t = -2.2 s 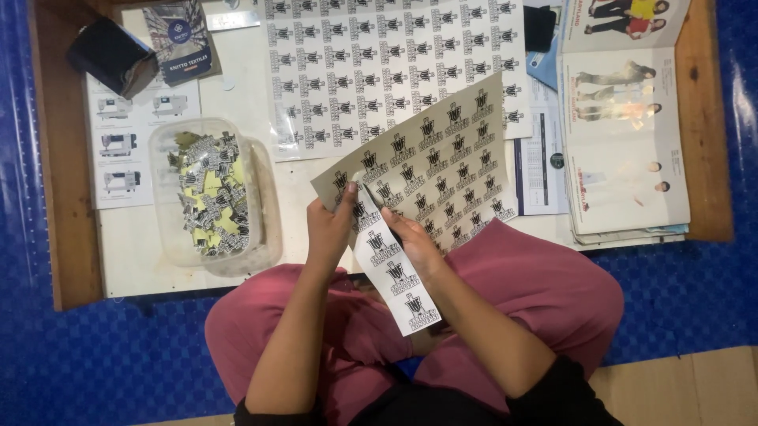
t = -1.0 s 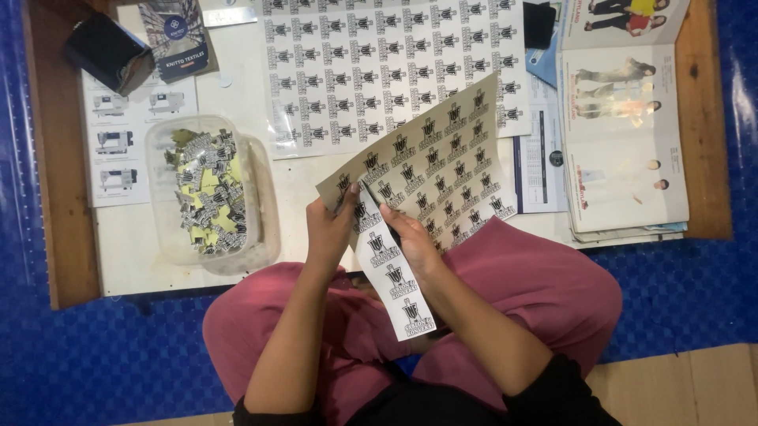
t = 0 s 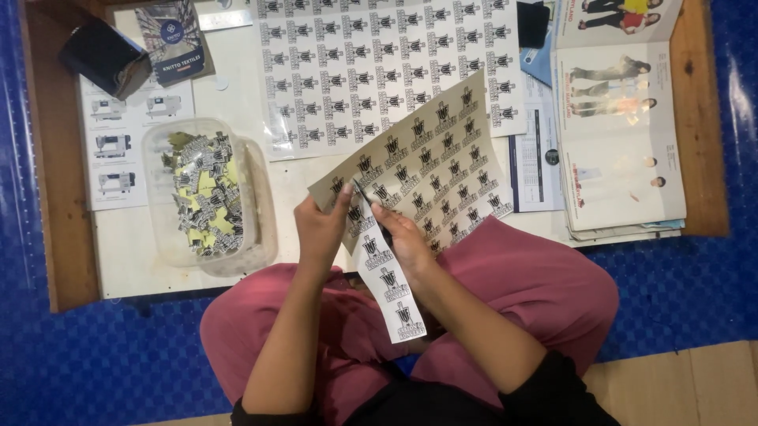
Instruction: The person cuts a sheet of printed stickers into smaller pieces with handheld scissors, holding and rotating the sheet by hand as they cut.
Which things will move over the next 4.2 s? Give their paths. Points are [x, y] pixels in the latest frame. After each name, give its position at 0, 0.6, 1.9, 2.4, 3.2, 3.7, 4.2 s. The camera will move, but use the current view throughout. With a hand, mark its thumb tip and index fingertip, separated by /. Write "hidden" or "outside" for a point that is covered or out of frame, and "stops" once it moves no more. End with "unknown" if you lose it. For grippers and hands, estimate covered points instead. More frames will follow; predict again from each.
left hand: [347, 182]/[350, 200] [337, 180]/[341, 202] [345, 180]/[346, 213] [345, 184]/[338, 216] [347, 186]/[347, 216] [349, 188]/[350, 214] [353, 192]/[353, 220]
right hand: [373, 208]/[366, 218] [370, 213]/[355, 219] [391, 219]/[367, 225] [374, 212]/[350, 217] [382, 211]/[354, 215] [373, 200]/[343, 207] [375, 200]/[348, 203]

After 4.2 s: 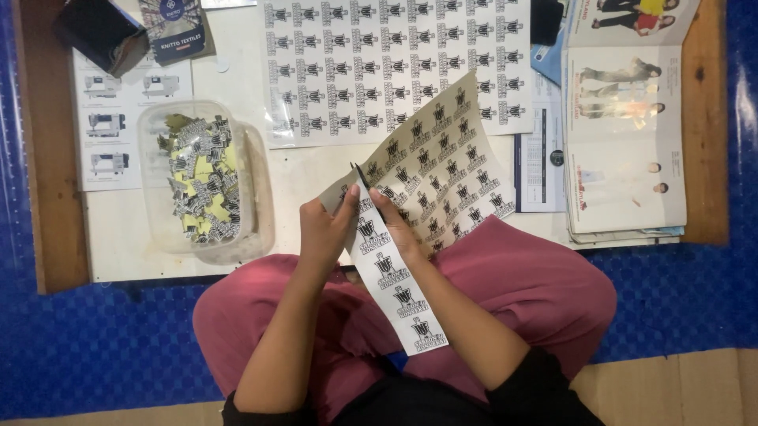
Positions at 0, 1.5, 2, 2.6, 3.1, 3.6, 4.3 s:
black scissors: [368, 189] [368, 189] [372, 191] [425, 176] [413, 194] [462, 159] [466, 163]
strip of printed stickers: [383, 264] [378, 266] [377, 267] [357, 209] [383, 224] [417, 176] [420, 166]
left hand: [357, 186]/[355, 214] [357, 190]/[355, 217] [356, 190]/[354, 213] [318, 159]/[327, 176] [313, 163]/[321, 174] [477, 372]/[478, 359] [404, 216]/[378, 179]
right hand: [377, 194]/[349, 197] [373, 201]/[354, 199] [380, 193]/[366, 192] [385, 210]/[403, 171] [394, 220]/[396, 214] [432, 170]/[434, 159] [441, 169]/[440, 165]

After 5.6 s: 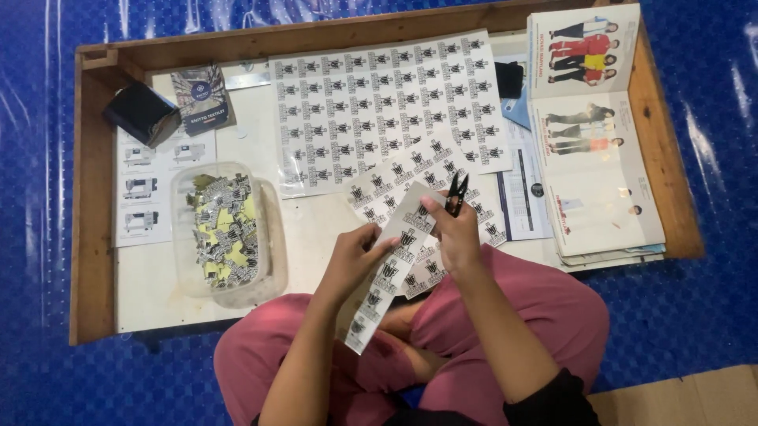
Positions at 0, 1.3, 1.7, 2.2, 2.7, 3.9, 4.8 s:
black scissors: [456, 195] [594, 204] [588, 200] [491, 188] [472, 202] [436, 265] [434, 273]
smaller printed sticker sheet: [417, 206] [420, 219] [389, 177] [326, 133] stops
strip of printed stickers: [394, 265] [488, 187] [493, 185] [421, 213] [405, 252] [390, 261] [395, 268]
left hand: [398, 244]/[384, 252] [382, 233]/[341, 207] [341, 208]/[313, 186] [336, 203]/[298, 204] [403, 244]/[405, 239] [382, 253]/[383, 246] [398, 273]/[392, 253]
right hand: [420, 197]/[430, 196] [566, 185]/[563, 194] [561, 186]/[559, 194] [465, 183]/[470, 191] [447, 208]/[447, 206] [420, 264]/[429, 281] [417, 274]/[430, 279]

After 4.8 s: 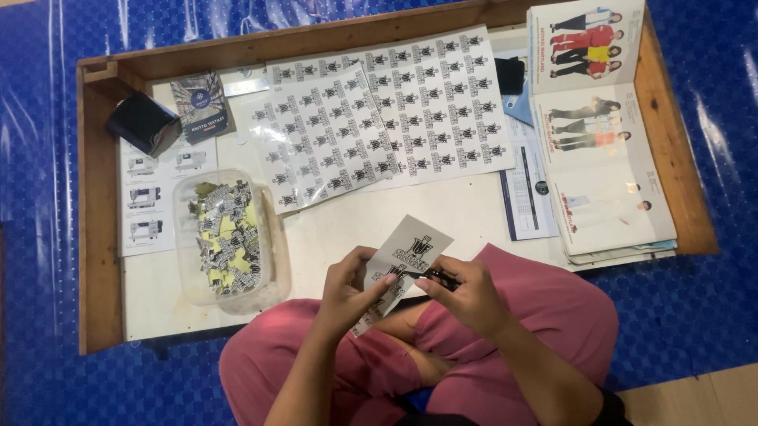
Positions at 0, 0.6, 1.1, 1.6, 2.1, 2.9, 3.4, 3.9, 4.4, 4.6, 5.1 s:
strip of printed stickers: [394, 273] [395, 279] [396, 282] [398, 282] [399, 282] stops
left hand: [398, 278]/[391, 258] [398, 277]/[391, 268] [399, 279]/[391, 271] [401, 280]/[396, 271] [405, 279]/[397, 270] [406, 282]/[401, 272] [408, 281]/[403, 272] stops
right hand: [415, 280]/[430, 284] [414, 282]/[429, 286] [416, 286]/[434, 293] [418, 282]/[436, 293] [413, 281]/[432, 292] [412, 276]/[448, 299] [413, 278]/[450, 302] [408, 277]/[449, 301] [408, 275]/[448, 299] stops

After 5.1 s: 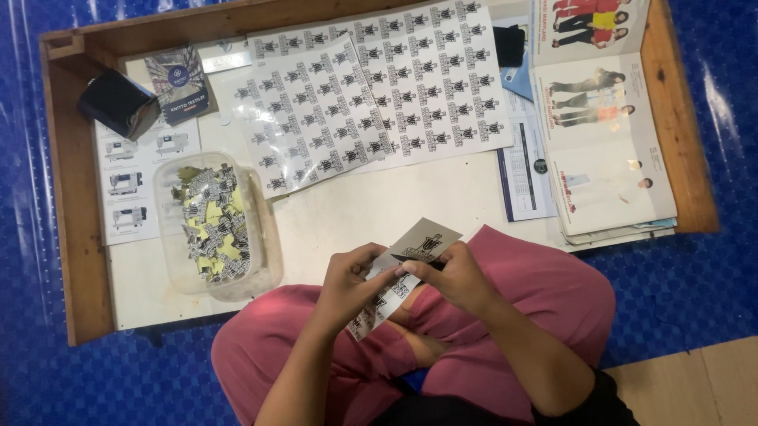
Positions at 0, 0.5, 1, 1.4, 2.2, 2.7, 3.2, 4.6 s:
black scissors: [420, 262] [420, 261] [416, 255] [409, 247] [404, 244] [404, 243] [404, 242] [421, 226]
strip of printed stickers: [396, 275] [393, 281] [385, 292] [378, 291] [377, 290] [377, 289] [376, 289] [371, 273]
single square sticker: hidden hidden [427, 242] [420, 232] [415, 229] [414, 228] [414, 228] [403, 213]
left hand: [405, 272]/[399, 263] [404, 271]/[400, 262] [406, 268]/[401, 259] [400, 266]/[394, 256] [396, 264]/[391, 257] [398, 264]/[391, 257] [397, 263]/[391, 256] [391, 242]/[382, 234]
right hand: [403, 264]/[437, 285] [394, 259]/[431, 287] [396, 258]/[423, 286] [384, 244]/[410, 268] [381, 233]/[406, 257] [383, 235]/[391, 253] [385, 232]/[395, 249] [401, 234]/[402, 229]

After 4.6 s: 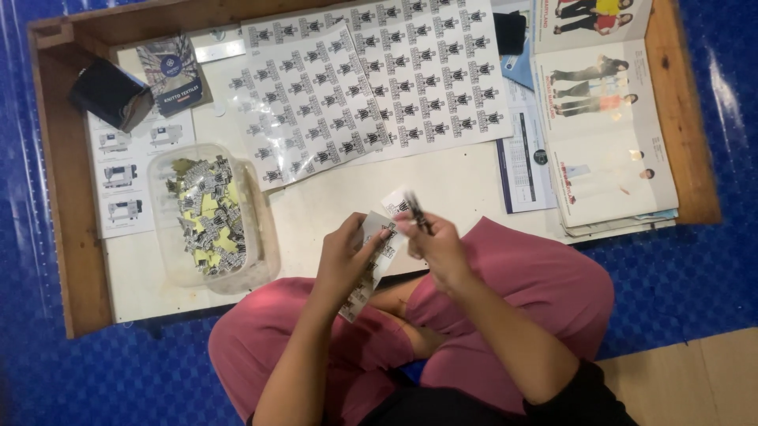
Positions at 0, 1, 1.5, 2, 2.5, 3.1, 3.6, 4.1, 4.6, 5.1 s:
black scissors: [419, 218] [507, 193] [422, 235] [428, 253] [428, 253] [428, 254] [427, 254] [425, 252] [423, 252] [418, 249]
strip of printed stickers: [368, 265] [349, 233] [361, 246] [381, 265] [386, 268] stops
left hand: [388, 235]/[379, 226] [346, 224]/[349, 224] [362, 231]/[356, 244] [376, 253]/[377, 251] [378, 257]/[382, 250] [379, 259]/[382, 250] [380, 259]/[382, 251] [385, 260]/[387, 253] stops
right hand: [398, 226]/[399, 221] [525, 178]/[490, 187] [407, 239]/[406, 241] [412, 257]/[420, 263] [409, 259]/[420, 266] [409, 258]/[417, 264] [409, 252]/[414, 261] [403, 251]/[412, 262] [403, 251]/[418, 263] [397, 245]/[423, 262]

